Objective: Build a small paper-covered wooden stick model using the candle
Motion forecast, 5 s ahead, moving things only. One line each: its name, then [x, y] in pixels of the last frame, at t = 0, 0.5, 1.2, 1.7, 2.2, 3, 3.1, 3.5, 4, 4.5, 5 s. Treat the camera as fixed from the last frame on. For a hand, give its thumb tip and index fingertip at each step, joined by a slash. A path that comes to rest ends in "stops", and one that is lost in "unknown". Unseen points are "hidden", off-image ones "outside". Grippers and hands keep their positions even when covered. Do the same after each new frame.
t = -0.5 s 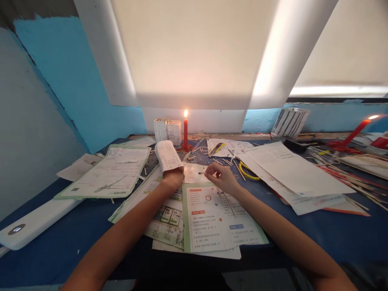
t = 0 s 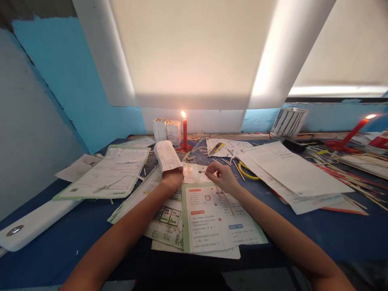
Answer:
long thin wooden stick: [229, 202] [229, 202] [229, 202] [217, 197] [216, 187] [228, 174] [224, 176] [216, 175] [230, 172] [229, 171] [226, 172]
medium thin wooden stick: [219, 197] [219, 197] [219, 197] [212, 185] [209, 181] [201, 164] [203, 168] [208, 173] [233, 166] [228, 166] [226, 169]
short dark-tipped stick: [202, 172] [216, 157] [206, 166] [211, 172] [208, 169] [198, 163] [199, 164] [205, 165] [203, 162] hidden hidden
right hand: [206, 172]/[208, 174] [215, 160]/[220, 162] [213, 172]/[220, 174] [210, 176]/[214, 177] [210, 170]/[211, 169] [216, 160]/[214, 163] [216, 163]/[213, 162] [212, 167]/[206, 163] [217, 157]/[214, 160] [214, 161]/[216, 163] [211, 163]/[211, 166]

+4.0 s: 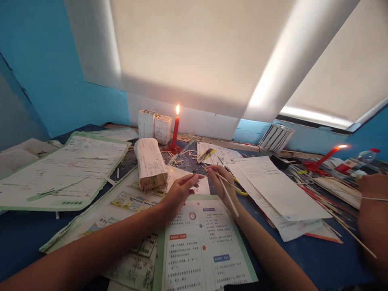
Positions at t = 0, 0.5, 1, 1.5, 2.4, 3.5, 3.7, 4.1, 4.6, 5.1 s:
long thin wooden stick: [226, 192] [217, 193] [208, 194] [211, 188] [212, 206] [219, 211] [222, 214] [230, 199] [216, 186] [235, 189]
medium thin wooden stick: [226, 180] [220, 181] [216, 184] [217, 187] [218, 193] [220, 197] [220, 197] hidden hidden hidden
short dark-tipped stick: [194, 174] hidden hidden hidden hidden hidden hidden hidden [187, 176] [186, 174]
left hand: [199, 176]/[203, 178] [194, 174]/[188, 177] [194, 176]/[188, 174] [196, 176]/[190, 175] [197, 177]/[192, 178] [197, 178]/[192, 179] [197, 178]/[192, 179] [198, 181]/[194, 180] [201, 180]/[203, 178] [201, 177]/[203, 177]
right hand: [210, 169]/[206, 171] [208, 174]/[208, 176] [203, 176]/[202, 180] [211, 173]/[201, 171] [204, 182]/[204, 181] [204, 183]/[206, 187] [205, 183]/[203, 186] [214, 173]/[210, 181] [208, 169]/[205, 176] [208, 170]/[205, 176]

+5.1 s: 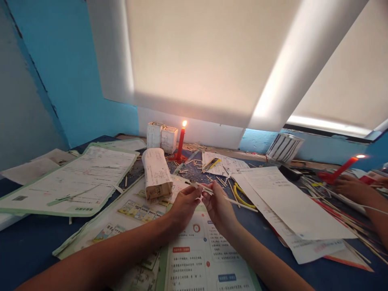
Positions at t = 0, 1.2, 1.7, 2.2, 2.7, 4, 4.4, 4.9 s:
long thin wooden stick: [228, 200] [229, 195] [230, 200] [239, 207] [241, 221] [226, 221] [208, 192] hidden
medium thin wooden stick: hidden hidden hidden hidden [230, 209] [220, 211] hidden hidden
left hand: [205, 187]/[207, 187] [204, 188]/[191, 182] [204, 187]/[193, 188] [199, 186]/[196, 190] [198, 187]/[198, 191] [200, 182]/[199, 186] [192, 173]/[189, 176] [194, 178]/[191, 181]
right hand: [213, 180]/[210, 187] [222, 177]/[218, 183] [222, 180]/[214, 188] [220, 182]/[215, 189] [213, 191]/[208, 195] [200, 201]/[198, 191] [236, 178]/[233, 168] [208, 198]/[198, 183]

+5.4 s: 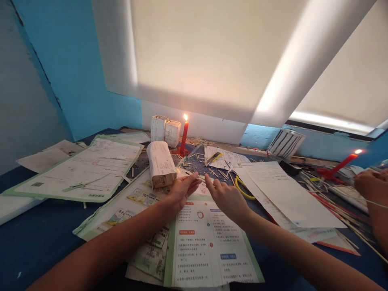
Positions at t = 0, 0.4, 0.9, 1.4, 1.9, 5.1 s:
paper-covered stick model: [161, 165] [161, 165] [161, 165] [163, 167] [164, 165] [169, 169]
left hand: [199, 173]/[196, 177] [191, 174]/[196, 181] [151, 194]/[155, 191] [154, 166]/[176, 157] [152, 163]/[169, 152] [157, 164]/[176, 156]
right hand: [216, 189]/[205, 177] [216, 189]/[207, 178] [188, 196]/[188, 205] [178, 184]/[177, 187] [181, 176]/[179, 175] unknown

